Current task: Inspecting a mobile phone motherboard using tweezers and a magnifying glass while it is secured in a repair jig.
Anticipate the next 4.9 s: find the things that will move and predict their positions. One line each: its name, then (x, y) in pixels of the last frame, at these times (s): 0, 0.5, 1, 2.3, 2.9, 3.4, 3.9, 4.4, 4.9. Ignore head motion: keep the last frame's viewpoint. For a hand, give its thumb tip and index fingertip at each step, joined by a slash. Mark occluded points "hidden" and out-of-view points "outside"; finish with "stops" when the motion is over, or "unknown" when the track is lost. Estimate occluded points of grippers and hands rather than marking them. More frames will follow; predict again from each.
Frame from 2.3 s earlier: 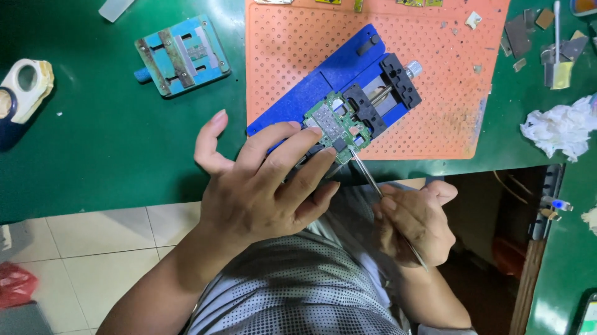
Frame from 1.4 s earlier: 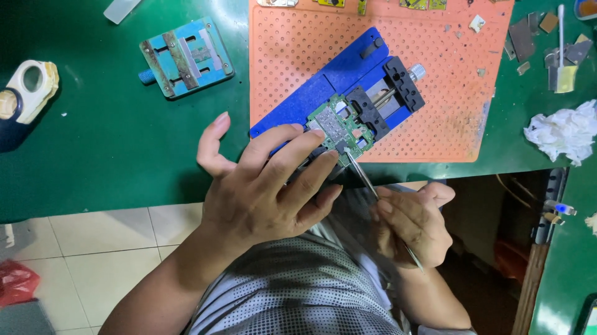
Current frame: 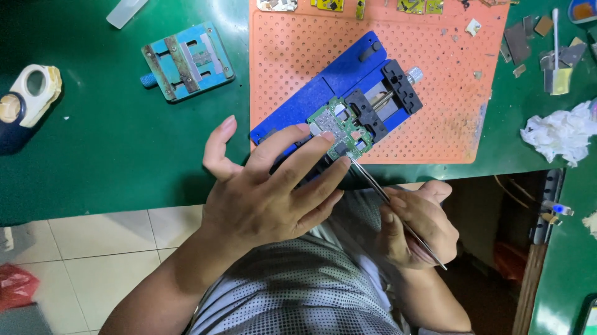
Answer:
metal tweezers: (396, 211) (406, 213) (401, 215) (390, 213) (381, 215) (394, 217) (392, 214) (392, 217) (385, 215)
left hand: (341, 186)/(343, 163) (343, 188)/(347, 158) (341, 190)/(347, 158) (337, 185)/(337, 164) stops
right hand: (387, 210)/(393, 209) (393, 212)/(402, 206) (388, 213)/(396, 209) (382, 214)/(385, 215) (378, 218)/(379, 216) (385, 219)/(385, 218) (383, 211)/(386, 216) (383, 214)/(387, 216) (380, 218)/(379, 216)

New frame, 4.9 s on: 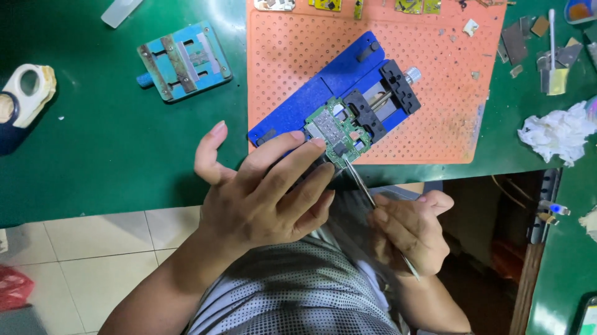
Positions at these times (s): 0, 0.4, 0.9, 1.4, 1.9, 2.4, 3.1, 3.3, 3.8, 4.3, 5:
metal tweezers: (381, 216) (380, 217) (379, 221) (414, 217) stops
left hand: (332, 188)/(329, 168) (332, 187)/(327, 168) (337, 188)/(344, 162) (336, 190)/(340, 160) (324, 191)/(337, 161) (325, 188)/(342, 156) (314, 189)/(341, 160) (314, 189)/(340, 161) (314, 189)/(341, 160) (316, 188)/(341, 158) (321, 190)/(344, 157)
right hand: (376, 219)/(375, 216) (375, 228)/(374, 217) (369, 220)/(370, 218) (395, 215)/(404, 209) (393, 213)/(396, 207) (394, 214)/(398, 210) (396, 213)/(403, 209) (395, 215)/(399, 210) (395, 211)/(399, 205) stops

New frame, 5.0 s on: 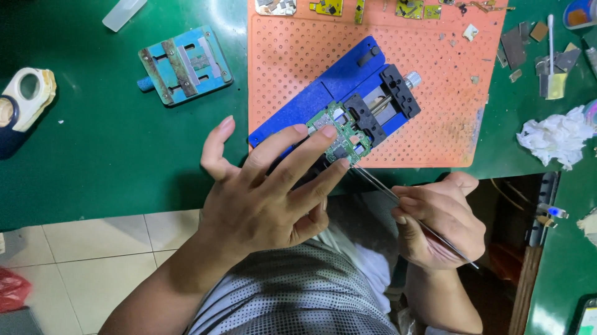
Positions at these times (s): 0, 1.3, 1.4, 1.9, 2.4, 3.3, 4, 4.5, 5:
metal tweezers: (416, 216) (404, 223) (403, 222) (398, 223) (395, 221) (390, 221) (391, 225) (422, 233) (465, 246)
left hand: (324, 192)/(346, 160) (319, 198)/(335, 165) (320, 196)/(337, 164) (319, 196)/(335, 165) (319, 192)/(336, 163) (322, 194)/(336, 161) (324, 193)/(338, 159) (342, 178)/(323, 135) (341, 184)/(332, 156)
right hand: (395, 211)/(400, 209) (393, 215)/(394, 215) (392, 215)/(394, 215) (389, 218)/(390, 217) (385, 218)/(385, 218) (384, 221)/(383, 220) (387, 221)/(388, 219) (409, 231)/(412, 225) (450, 239)/(457, 230)

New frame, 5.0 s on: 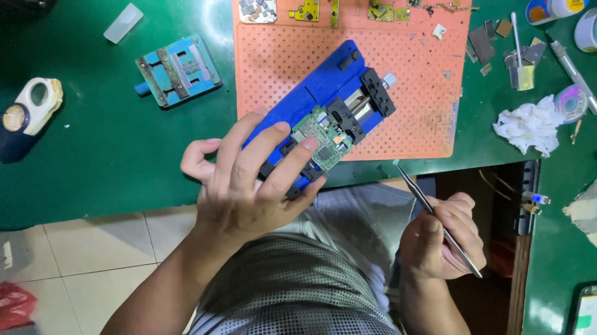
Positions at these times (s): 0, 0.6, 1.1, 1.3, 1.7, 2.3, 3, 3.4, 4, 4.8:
metal tweezers: (439, 221) (483, 248) (574, 220) (580, 194) (497, 190) (507, 141) (498, 135) stops
white and navy pocket magnifier: (23, 117) (23, 117) (23, 117) (23, 117) (23, 117) (23, 117) (23, 117) (225, 260) (379, 254) (405, 202)
blue repair jig with clamped green motherboard: (318, 120) (318, 120) (320, 135) (317, 136) (318, 131) (316, 132) (316, 132) (316, 132) (329, 135) (338, 148)
crumpled white tissue: (530, 126) (530, 126) (530, 126) (530, 126) (530, 126) (552, 103) (556, 108) stops
left hand: (322, 170)/(310, 142) (273, 203)/(214, 137) (337, 224)/(356, 133) (368, 171)/(396, 85) (364, 124)/(389, 76) (321, 98)/(376, 75) (100, 143)/(25, 93) (235, 279)/(241, 258) (326, 214)/(314, 116) (312, 230)/(376, 76)
right hand: (432, 222)/(439, 213) (477, 247)/(486, 240) (569, 201)/(575, 207) (572, 183)/(591, 181) (514, 200)/(496, 181) (532, 152)/(518, 131) (499, 159)/(494, 136) (413, 304)/(415, 242) (381, 284)/(369, 253) (393, 215)/(427, 181)

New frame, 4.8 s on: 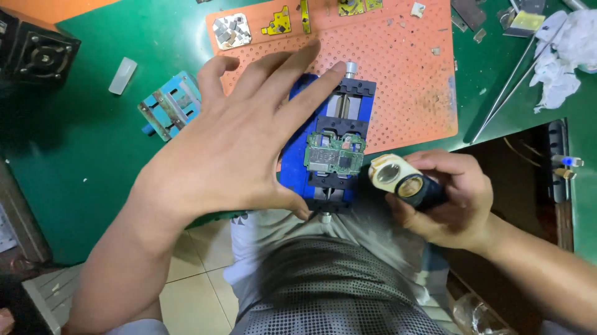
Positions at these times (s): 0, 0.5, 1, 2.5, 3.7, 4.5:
metal tweezers: (510, 86) (510, 86) (510, 86) (510, 86) (510, 86) (552, 68)
white and navy pocket magnifier: (408, 184) (382, 189) (386, 190) (384, 186) (267, 133) (191, 93)
left hand: (312, 226)/(337, 72) (311, 179)/(342, 87) (366, 215)/(345, 94) (313, 215)/(326, 94) (191, 113)/(237, 54) (94, 7)/outside
right hand: (394, 200)/(421, 161) (369, 205)/(394, 166) (377, 210)/(396, 167) (378, 207)/(394, 164) outside (573, 69)/(555, 69)

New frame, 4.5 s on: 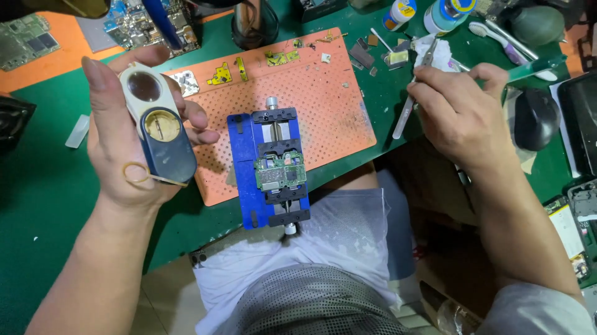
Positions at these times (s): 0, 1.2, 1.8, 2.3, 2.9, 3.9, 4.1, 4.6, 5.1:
metal tweezers: (414, 89) (557, 75) (439, 120) (429, 117) (434, 114) stops
white and navy pocket magnifier: (159, 125) (396, 67) (98, 232) (90, 213) stops
blue repair jig with clamped green motherboard: (269, 168) (269, 168) (269, 168) (269, 168) (269, 168) (277, 160) (257, 165) (254, 179) (250, 184)
left hand: (90, 71)/(163, 54) (400, 86)/(410, 49) (140, 221)/(105, 195) (123, 214)/(64, 177) (205, 231)/(177, 193) (287, 210)/(241, 158) (262, 226)/(227, 153) (278, 224)/(198, 182) (269, 224)/(204, 192)
right hand: (424, 88)/(414, 89) (516, 72)/(525, 66) (448, 132)/(433, 120) (445, 122)/(432, 114) (399, 180)/(424, 184) (339, 261)/(303, 213) (339, 264)/(309, 240) (170, 166)/(125, 122) (164, 163)/(153, 134)

